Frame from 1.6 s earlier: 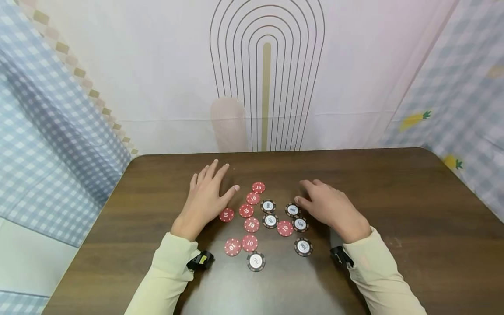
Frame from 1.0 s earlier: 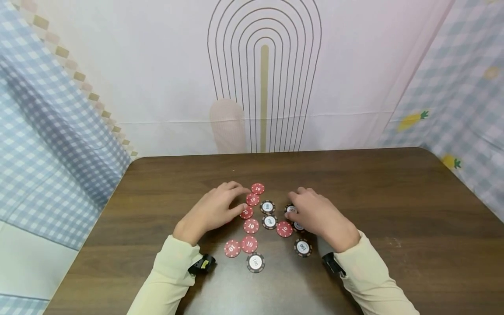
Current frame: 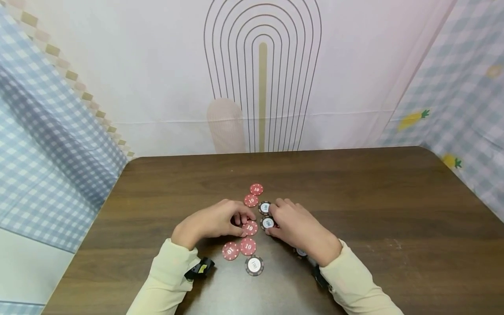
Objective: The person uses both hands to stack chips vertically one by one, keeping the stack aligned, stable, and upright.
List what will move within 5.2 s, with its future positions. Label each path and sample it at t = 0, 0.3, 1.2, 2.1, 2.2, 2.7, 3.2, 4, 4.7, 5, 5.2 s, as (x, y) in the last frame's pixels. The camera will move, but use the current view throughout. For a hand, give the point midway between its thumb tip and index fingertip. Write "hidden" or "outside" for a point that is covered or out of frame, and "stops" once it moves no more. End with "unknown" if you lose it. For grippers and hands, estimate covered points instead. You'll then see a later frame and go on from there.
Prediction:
red poker chip: (250, 227) (252, 228) (250, 229) (262, 223) (263, 223) (264, 225) stops
left hand: (252, 227) (253, 228) (252, 231) (263, 224) (263, 225) (267, 226) (264, 223) (252, 211) (247, 213) stops

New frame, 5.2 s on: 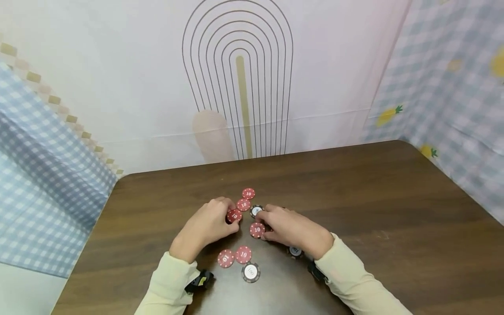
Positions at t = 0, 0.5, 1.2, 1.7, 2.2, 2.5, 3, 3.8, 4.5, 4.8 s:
red poker chip: (235, 216) (238, 219) (252, 225) (255, 227) stops
left hand: (237, 218) (243, 222) (254, 225) (258, 226) (259, 227) (259, 226) (246, 216) (222, 227) stops

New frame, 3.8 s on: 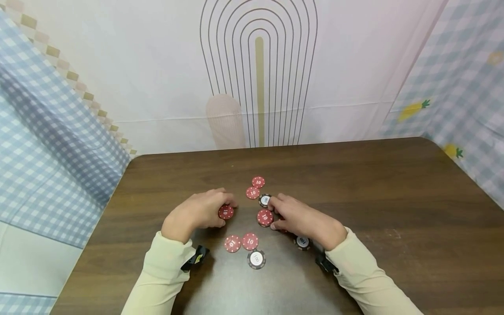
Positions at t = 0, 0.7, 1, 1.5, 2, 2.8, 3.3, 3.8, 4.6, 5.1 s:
red poker chip: (226, 213) (228, 213) (230, 213) (236, 213) (246, 216) (264, 215) stops
left hand: (231, 215) (232, 214) (233, 214) (238, 216) (249, 217) (264, 216) (265, 215) (266, 213) (259, 201) (257, 199)

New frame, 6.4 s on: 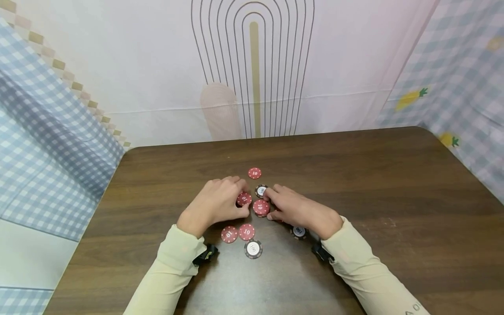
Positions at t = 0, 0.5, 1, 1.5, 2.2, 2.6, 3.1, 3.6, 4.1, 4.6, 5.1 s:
red poker chip: (244, 199) (251, 200) (258, 205) stops
red poker chip: (247, 232) (247, 232) (247, 232) (247, 232) (247, 232) (247, 232) (248, 231) (248, 231) (248, 228) (246, 215) (255, 204)
left hand: (246, 199) (254, 202) (259, 206) (261, 206) (260, 203) (249, 220) (249, 232) (244, 234) (246, 234) (246, 218) (255, 202)

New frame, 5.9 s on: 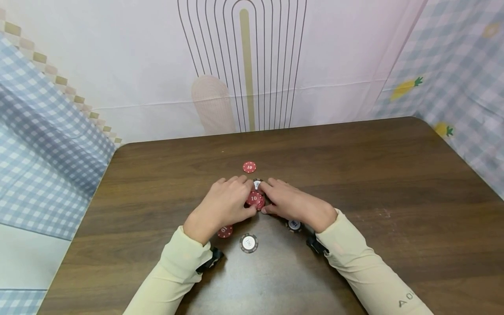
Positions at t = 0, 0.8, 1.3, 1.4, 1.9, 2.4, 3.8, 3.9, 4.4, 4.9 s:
red poker chip: (225, 232) (225, 232) (225, 232) (225, 232) (225, 232) hidden hidden hidden (238, 214) (242, 196)
left hand: (254, 198) (255, 200) (255, 201) (254, 202) (242, 210) (228, 230) (231, 226) (231, 224) (236, 212) (241, 198)

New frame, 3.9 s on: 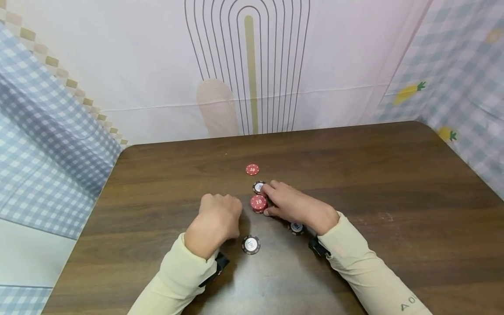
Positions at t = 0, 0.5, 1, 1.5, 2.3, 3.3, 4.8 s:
red poker chip: hidden (240, 215) (244, 197) (251, 200) (257, 201) stops
left hand: (234, 225) (239, 213) (243, 199) (253, 201) (260, 200) (252, 185) (257, 170)

